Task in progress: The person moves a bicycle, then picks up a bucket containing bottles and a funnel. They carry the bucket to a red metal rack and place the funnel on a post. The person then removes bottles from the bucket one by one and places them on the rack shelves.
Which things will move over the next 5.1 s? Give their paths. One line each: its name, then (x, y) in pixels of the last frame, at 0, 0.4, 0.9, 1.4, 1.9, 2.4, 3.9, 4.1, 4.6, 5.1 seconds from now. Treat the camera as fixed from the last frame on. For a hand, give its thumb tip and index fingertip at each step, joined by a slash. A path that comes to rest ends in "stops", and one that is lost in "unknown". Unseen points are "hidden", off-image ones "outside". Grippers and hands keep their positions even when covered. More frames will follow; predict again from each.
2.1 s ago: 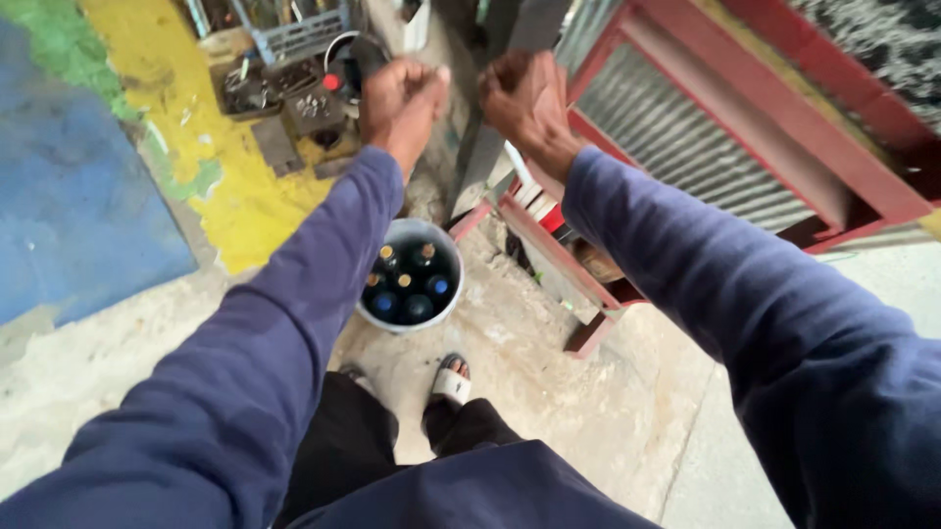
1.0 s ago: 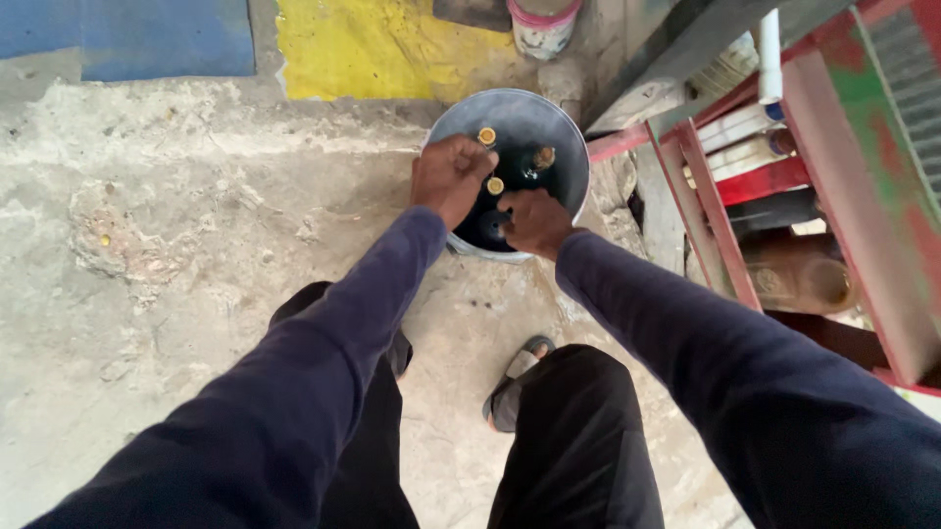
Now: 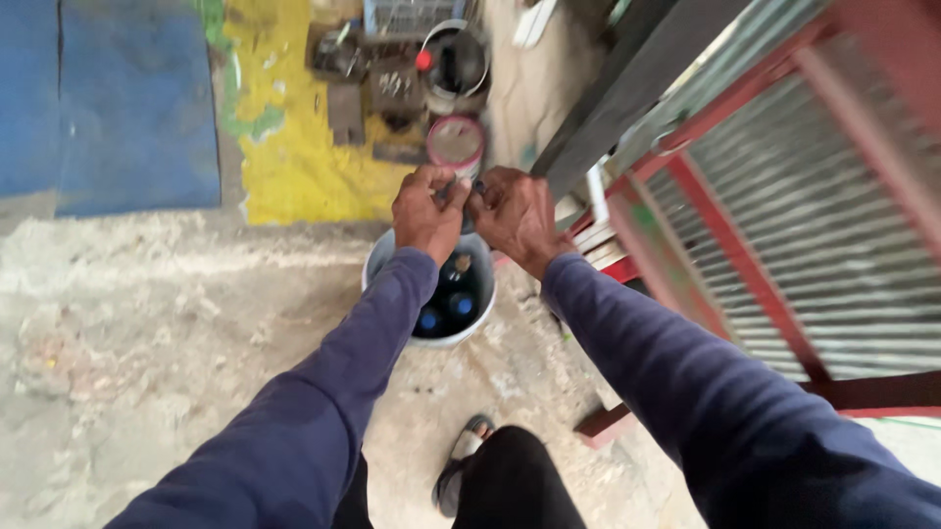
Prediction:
small dark blue funnel: (463, 201) outside hidden outside outside outside outside hidden hidden hidden
left hand: (466, 181)/(451, 175) outside outside outside outside outside outside outside (483, 94)/(471, 101) (431, 239)/(421, 235)
right hand: (474, 194)/(482, 190) outside outside outside outside outside outside outside (497, 100)/(502, 102) (477, 253)/(486, 253)

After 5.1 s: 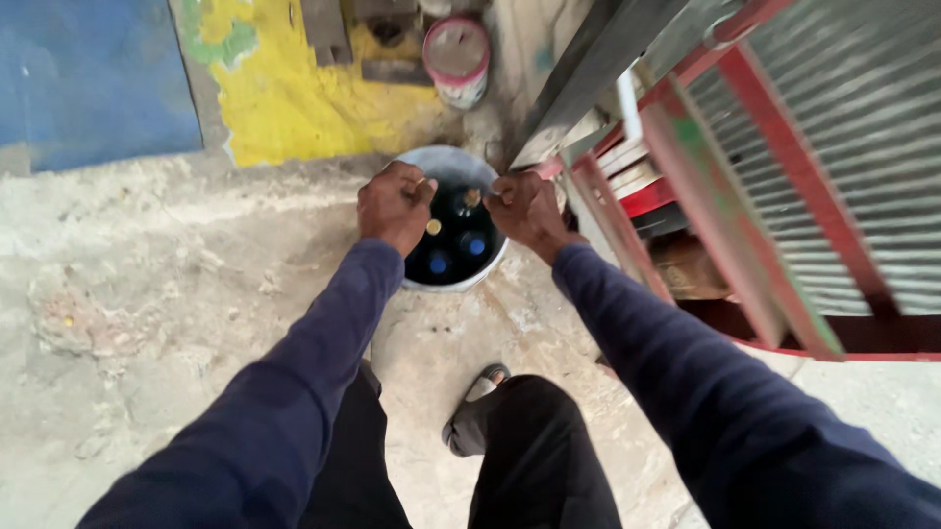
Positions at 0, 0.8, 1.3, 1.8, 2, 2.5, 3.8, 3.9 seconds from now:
blue-capped plastic bottle with Aqua label: (472, 245) (463, 245) (463, 243) (468, 239) (471, 240) (515, 218) (835, 94) (842, 78)
left hand: (430, 185)/(418, 181) (408, 257)/(406, 240) (411, 261)/(410, 243) (411, 257)/(408, 238) (429, 258)/(420, 232) (525, 264)/(513, 182) outside outside
right hand: (488, 198)/(498, 196) (466, 256)/(470, 239) (468, 255)/(469, 231) (472, 251)/(470, 231) (475, 251)/(475, 227) (523, 220)/(524, 186) outside outside

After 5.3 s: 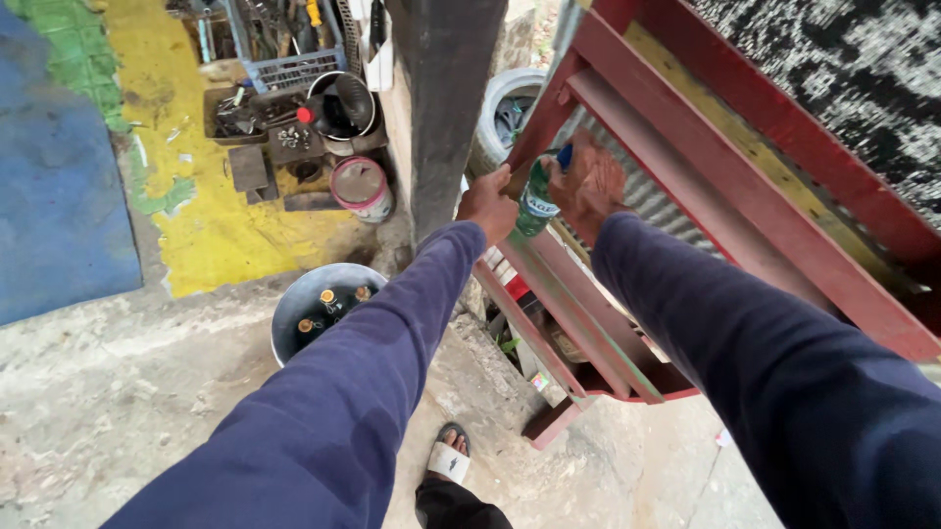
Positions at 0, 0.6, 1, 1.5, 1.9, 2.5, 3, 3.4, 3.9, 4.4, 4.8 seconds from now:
blue-capped plastic bottle with Aqua label: (538, 201) (542, 199) (544, 190) (559, 188) stops
blue-capped plastic bottle with pale label: (351, 361) (351, 361) (351, 361) (351, 361) (351, 361) (354, 362) (356, 362) (356, 364) (361, 350) (396, 291) (477, 263)
left hand: (506, 201)/(504, 168) (515, 214)/(505, 176) (516, 213)/(505, 178) (491, 247)/(486, 225) (399, 318)/(394, 310) (322, 351)/(318, 344) (300, 360)/(300, 354) (304, 360)/(304, 357) (307, 356)/(309, 353) (366, 286)/(365, 283) (456, 251)/(452, 243)
right hand: (544, 162)/(569, 151) (545, 153)/(571, 142) (552, 143)/(579, 135) (515, 191)/(529, 191) (395, 289)/(409, 292) (345, 352)/(354, 341) (336, 374)/(341, 352) (337, 376)/(334, 359) (338, 356)/(341, 340) (370, 296)/(378, 282) (459, 258)/(471, 240)

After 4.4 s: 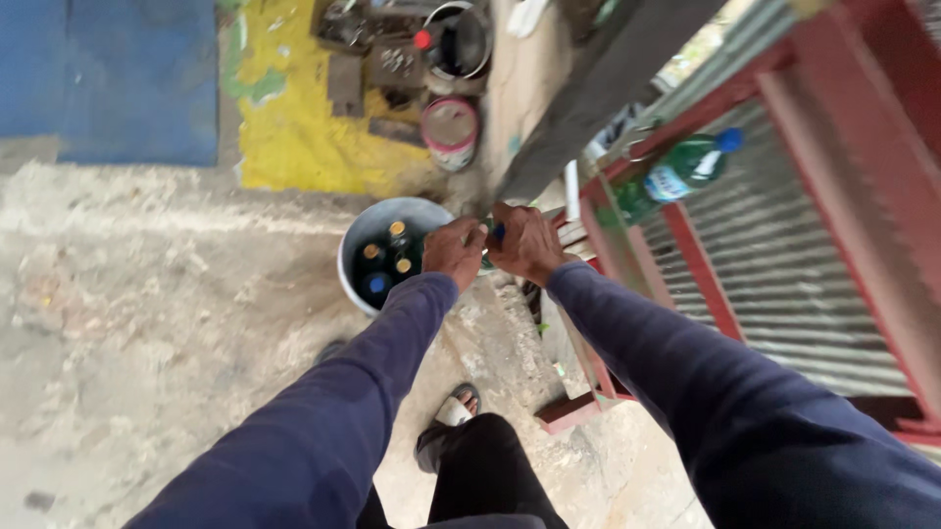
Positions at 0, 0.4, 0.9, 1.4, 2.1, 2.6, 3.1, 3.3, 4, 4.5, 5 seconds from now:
blue-capped plastic bottle with pale label: (491, 242) (585, 238) (674, 263) (705, 241) (665, 245) (665, 230) stops
left hand: (484, 228)/(480, 226) (605, 220)/(596, 210) (743, 246)/(735, 231) (764, 257)/(761, 233) (699, 256)/(697, 235) (695, 250)/(692, 232) (630, 265)/(621, 257) (555, 273)/(543, 267) (391, 283)/(380, 273) (372, 287)/(365, 272) (373, 294)/(355, 275)
right hand: (492, 240)/(502, 228) (616, 227)/(632, 213) (770, 234)/(796, 231) (816, 234)/(847, 226) (739, 233)/(761, 230) (756, 212)/(767, 200) (702, 237)/(710, 230) (595, 254)/(597, 254) (419, 284)/(426, 276) (375, 295)/(372, 278) (371, 294)/(368, 279)

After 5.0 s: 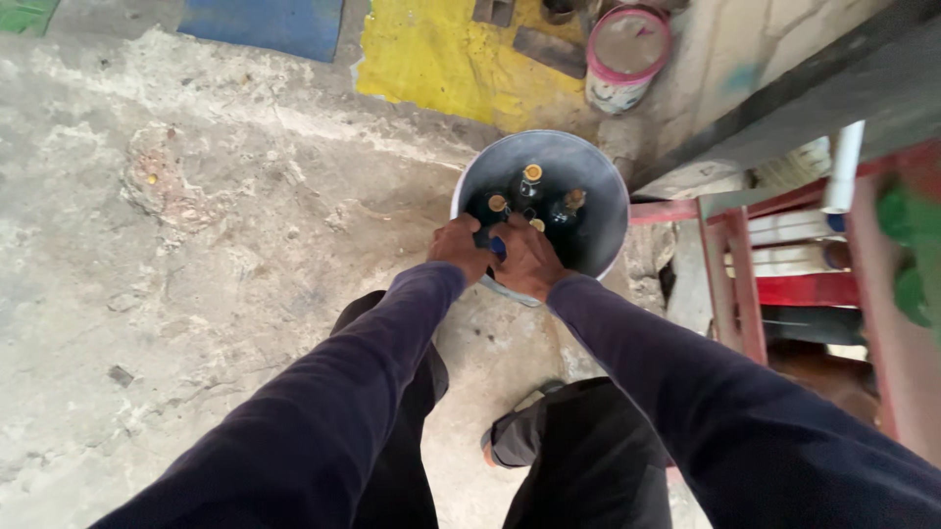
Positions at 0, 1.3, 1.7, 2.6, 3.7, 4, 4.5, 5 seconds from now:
blue-capped plastic bottle with blue label: (494, 247) outside outside outside outside outside outside outside
left hand: (496, 257)/(475, 225) outside outside outside outside outside outside (604, 252)/(594, 224)
right hand: (492, 256)/(491, 235) outside unknown

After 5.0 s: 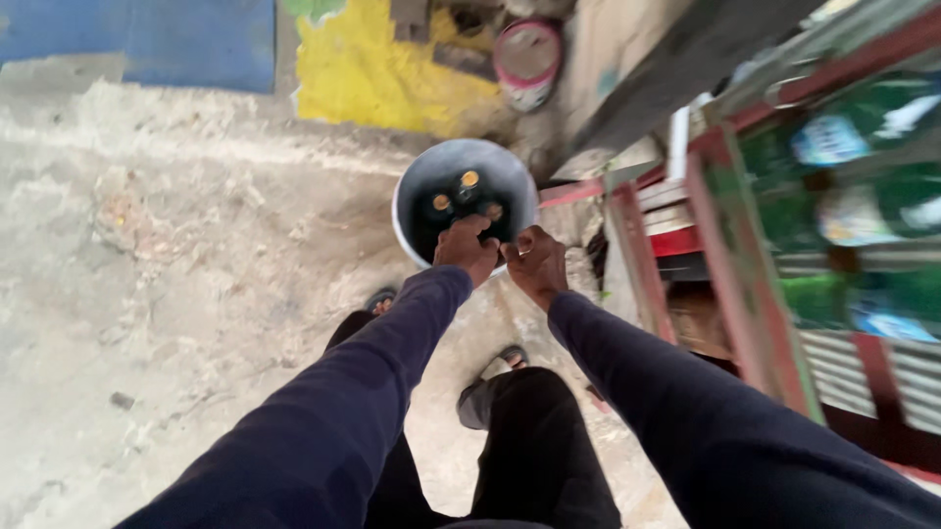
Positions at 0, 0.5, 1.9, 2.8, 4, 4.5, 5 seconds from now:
gold-capped glass bottle: (466, 236) (462, 230) (586, 164) outside outside outside outside
left hand: (494, 241)/(487, 220) (436, 245)/(431, 231) (599, 217)/(578, 108) unknown
right hand: (505, 245)/(522, 239) (448, 249)/(464, 230) (598, 162)/(625, 137) outside outside outside outside

